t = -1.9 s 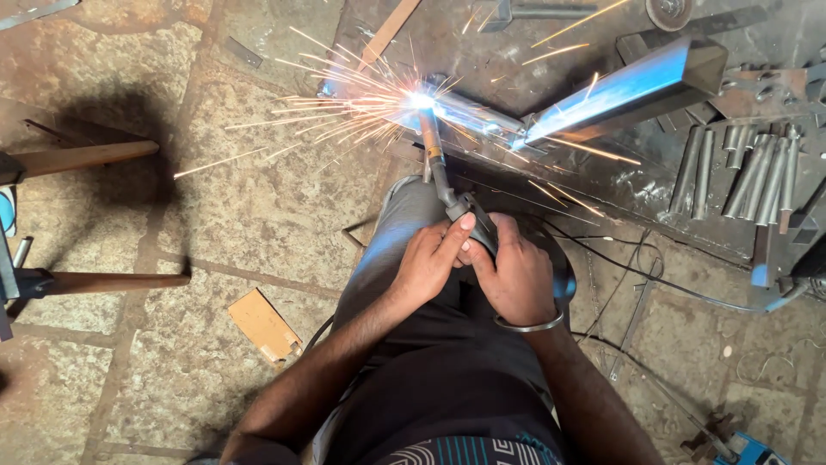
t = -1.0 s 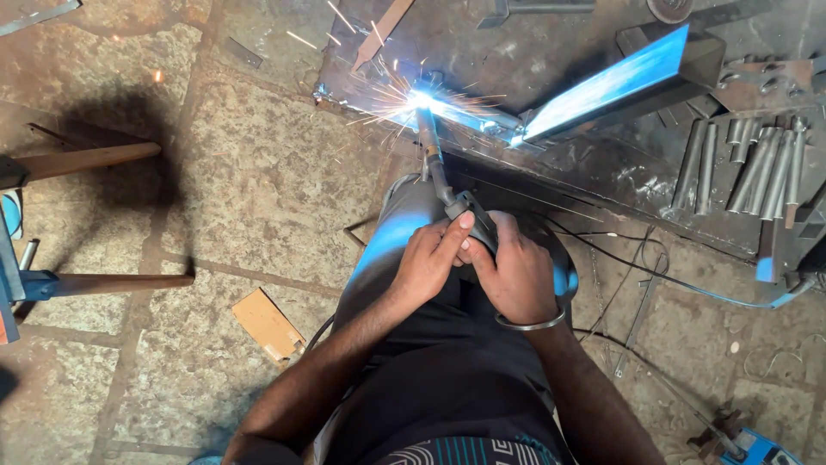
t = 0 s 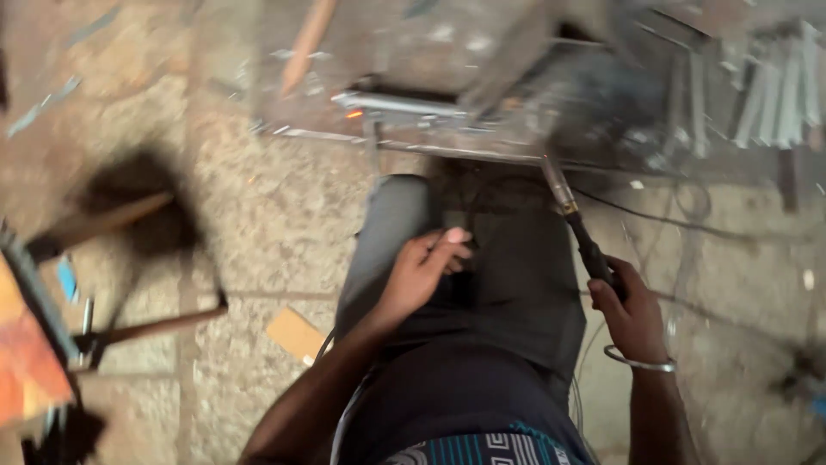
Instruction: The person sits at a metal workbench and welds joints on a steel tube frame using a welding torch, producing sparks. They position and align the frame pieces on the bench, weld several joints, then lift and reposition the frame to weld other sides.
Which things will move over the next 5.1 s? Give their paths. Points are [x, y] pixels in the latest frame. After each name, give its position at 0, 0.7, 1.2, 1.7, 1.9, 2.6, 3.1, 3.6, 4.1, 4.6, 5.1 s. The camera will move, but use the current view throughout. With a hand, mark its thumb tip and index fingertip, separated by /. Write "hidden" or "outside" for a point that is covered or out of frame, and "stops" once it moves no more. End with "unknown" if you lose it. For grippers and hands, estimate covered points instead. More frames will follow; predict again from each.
welding torch with black handle: [582, 238] [676, 281] [667, 250] [667, 218] [672, 216] stops
steel square-tube frame with welded arm: [490, 80] [490, 80] [490, 80] [490, 80] [490, 80] [492, 73] [491, 78] [513, 87] [509, 135] [466, 122] [466, 112]
left hand: [454, 238]/[468, 242] [421, 216]/[433, 220] [419, 226]/[430, 229] [430, 221]/[444, 227] [428, 221]/[442, 227] [452, 214]/[467, 222] [487, 127]/[520, 141] [494, 108]/[533, 120] [534, 165]/[529, 163] [484, 169]/[479, 162] [503, 56]/[458, 7]
right hand: [590, 280]/[600, 259] [652, 293]/[633, 299] [653, 266]/[643, 276] [665, 226]/[660, 229] [653, 216]/[669, 214] [510, 45]/outside [511, 44]/outside [556, 105]/[592, 40] [546, 220]/[594, 201] [487, 214]/[491, 192] [462, 219]/[474, 193]

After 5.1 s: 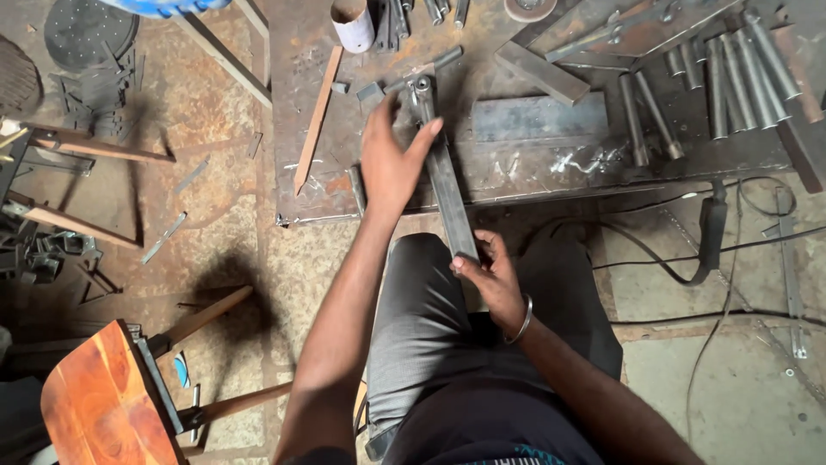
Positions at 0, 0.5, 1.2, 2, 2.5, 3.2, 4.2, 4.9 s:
left hand: [435, 124]/[394, 99] [449, 109]/[417, 103] [447, 112]/[431, 88] [444, 114]/[393, 61] [437, 108]/[396, 54] [443, 105]/[409, 66] [424, 118]/[394, 89] [471, 238]/[457, 216]
right hand: [458, 260]/[470, 233] [458, 261]/[472, 234] [457, 260]/[470, 234] [457, 258]/[470, 233] [456, 258]/[469, 232] [458, 256]/[469, 231] [471, 253]/[477, 231] [472, 254]/[487, 220]

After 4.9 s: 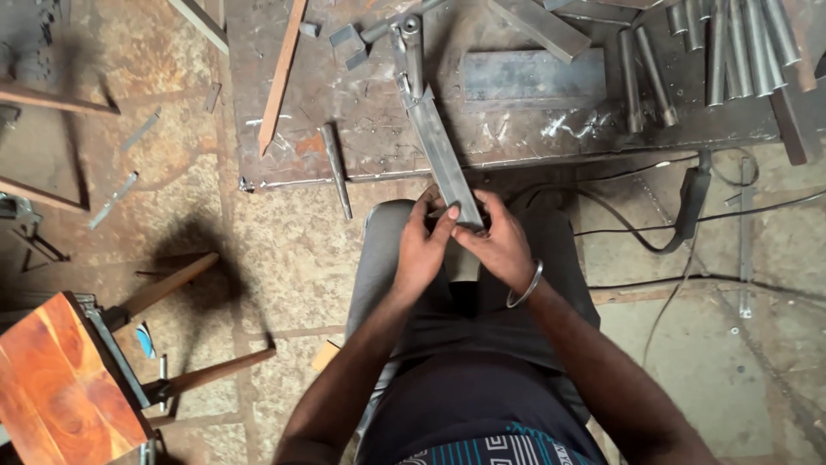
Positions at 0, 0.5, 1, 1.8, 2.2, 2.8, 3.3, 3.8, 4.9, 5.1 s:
left hand: [453, 211]/[437, 186] [442, 219]/[415, 183] [426, 83]/[383, 28] [429, 74]/[397, 15] [427, 69]/[397, 24] [384, 82]/[355, 39] [407, 112]/[381, 58] [404, 116]/[369, 70] [407, 122]/[374, 73] [406, 123]/[378, 77]
right hand: [454, 228]/[469, 191] [429, 247]/[455, 221] [435, 238]/[459, 213] [439, 241]/[466, 206] [440, 242]/[462, 205] [443, 245]/[464, 208] [452, 238]/[467, 202] [484, 230]/[496, 192] [494, 230]/[500, 196] [490, 232]/[503, 199]

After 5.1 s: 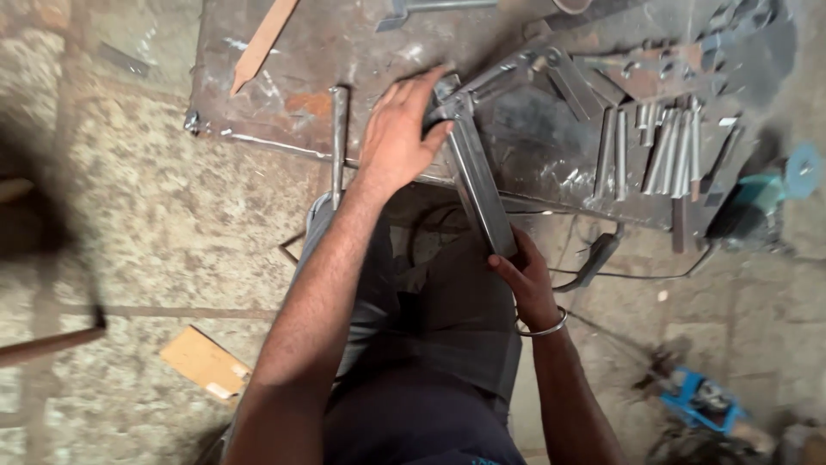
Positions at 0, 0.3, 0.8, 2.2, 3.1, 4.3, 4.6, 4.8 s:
left hand: [448, 126]/[439, 65] [437, 120]/[434, 62] [435, 118]/[433, 61] [426, 112]/[431, 64] [427, 119]/[434, 63] [423, 115]/[433, 64] stops

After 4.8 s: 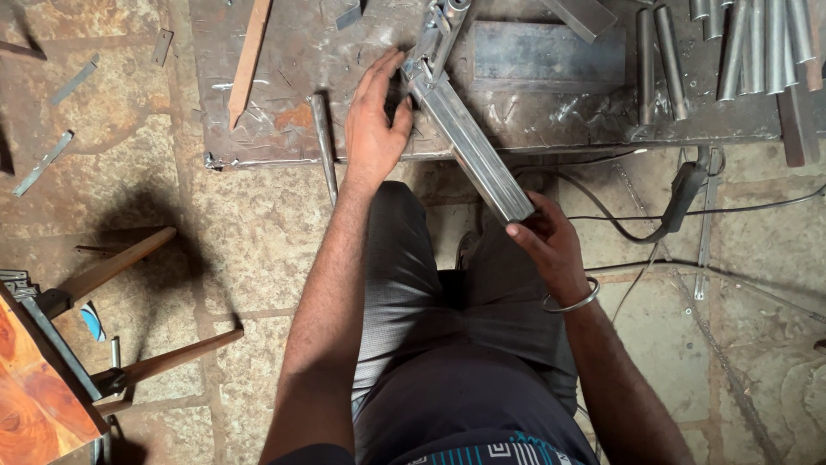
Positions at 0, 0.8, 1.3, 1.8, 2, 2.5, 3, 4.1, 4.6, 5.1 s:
left hand: [404, 102]/[399, 52] [410, 100]/[399, 52] [422, 99]/[406, 58] [423, 92]/[399, 50] [431, 77]/[393, 22] [443, 50]/[413, 7] [423, 163]/[404, 136] [474, 234]/[470, 215] [480, 233]/[477, 212] [482, 234]/[479, 215]
right hand: [510, 228]/[521, 194] [508, 229]/[522, 195] [508, 228]/[520, 193] [509, 226]/[522, 192] [511, 224]/[521, 189] [511, 225]/[524, 190] [519, 232]/[531, 197] [520, 223]/[533, 189] [525, 221]/[539, 189] [517, 225]/[528, 192]

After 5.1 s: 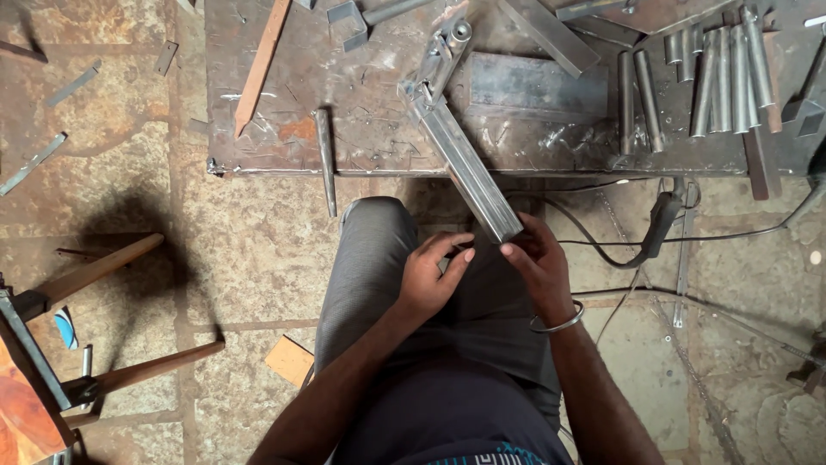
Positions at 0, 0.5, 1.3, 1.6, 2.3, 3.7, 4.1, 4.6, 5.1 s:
welding torch with black handle: [666, 209] [666, 209] [666, 209] [666, 209] [661, 207] [468, 234] [460, 226] [451, 217] [450, 216]
steel square-tube frame with welded arm: [448, 132] [447, 132] [452, 133] [449, 144] [449, 126] [467, 140] stops
left hand: [472, 254]/[469, 236] [472, 254]/[470, 236] [437, 153]/[416, 127] [439, 142]/[410, 120] [507, 194]/[506, 194] [461, 234]/[428, 187] [455, 227]/[427, 188] [445, 214]/[425, 190] [443, 212]/[425, 189]
right hand: [505, 247]/[516, 216] [502, 247]/[515, 216] [504, 250]/[517, 217] [583, 239]/[595, 224] [631, 232]/[643, 231] [473, 269]/[498, 232] [462, 263]/[487, 230] [454, 254]/[478, 228] [453, 255]/[479, 226]

